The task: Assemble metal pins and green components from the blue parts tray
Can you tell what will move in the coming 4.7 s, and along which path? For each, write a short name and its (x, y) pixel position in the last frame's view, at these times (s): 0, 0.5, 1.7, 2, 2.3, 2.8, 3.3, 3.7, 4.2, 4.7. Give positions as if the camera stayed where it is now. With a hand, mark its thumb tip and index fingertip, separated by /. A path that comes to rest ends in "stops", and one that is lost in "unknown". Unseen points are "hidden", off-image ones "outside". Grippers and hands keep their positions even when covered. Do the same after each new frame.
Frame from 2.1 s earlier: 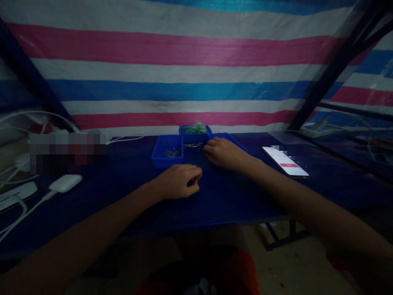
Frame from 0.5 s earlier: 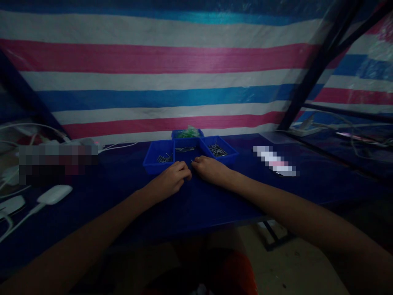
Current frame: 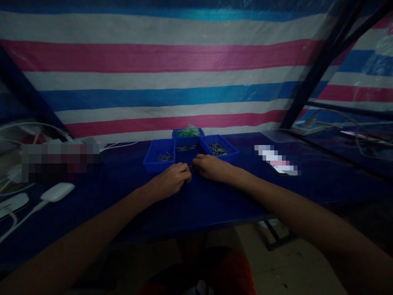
thin metal pin: (191, 167) hidden (194, 174) (195, 174) (195, 174) (195, 174) (195, 174) (195, 174) (194, 174) (192, 175)
left hand: (183, 178)/(188, 184) (185, 179)/(189, 182) (187, 179)/(183, 180) (183, 180)/(184, 179) (184, 181)/(182, 181) (182, 179)/(180, 181) (182, 180)/(180, 180) (183, 179)/(181, 179) (187, 179)/(183, 178) (189, 180)/(185, 179)
right hand: (201, 168)/(195, 168) (204, 172)/(197, 174) (204, 176)/(196, 173) stops

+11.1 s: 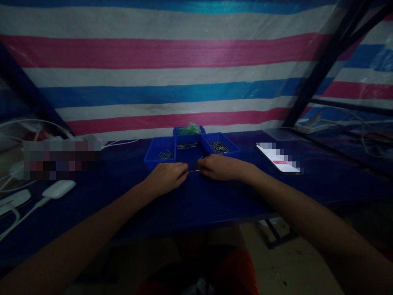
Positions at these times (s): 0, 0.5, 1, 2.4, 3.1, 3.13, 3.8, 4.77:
left hand: (187, 174)/(183, 176) (186, 175)/(183, 177) (188, 173)/(184, 175) (191, 174)/(194, 171) (188, 173)/(189, 171) (188, 173)/(189, 171) (187, 172)/(185, 173) (188, 174)/(186, 174)

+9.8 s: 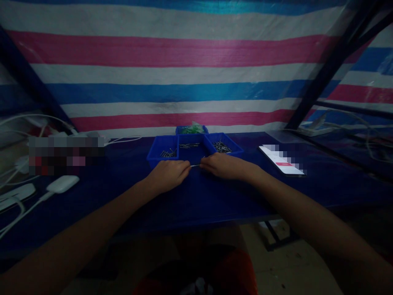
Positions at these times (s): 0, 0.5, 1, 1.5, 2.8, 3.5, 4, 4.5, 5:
thin metal pin: hidden hidden hidden (203, 160) (200, 159) (198, 165) (196, 170) stops
left hand: (190, 169)/(187, 171) (188, 168)/(184, 171) (189, 168)/(186, 167) (189, 172)/(186, 169) (188, 173)/(184, 171) (188, 173)/(187, 174) (190, 173)/(188, 173) (194, 176)/(195, 175) (190, 177)/(187, 177)
right hand: (202, 167)/(205, 171) (201, 171)/(201, 170) (200, 172)/(198, 174) (216, 143)/(217, 144) (200, 173)/(197, 171) (199, 177)/(193, 175) (203, 171)/(202, 173) (201, 173)/(200, 175) (201, 176)/(201, 175)

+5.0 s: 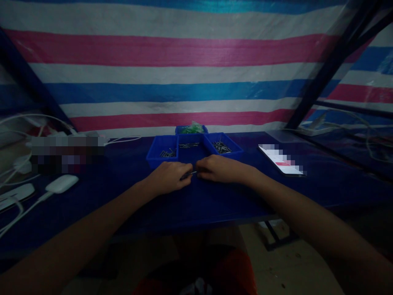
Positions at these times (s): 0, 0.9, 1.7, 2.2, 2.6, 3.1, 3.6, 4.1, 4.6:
right hand: (201, 176)/(201, 175) (206, 173)/(203, 170) (202, 168)/(203, 170) (205, 172)/(202, 171) stops

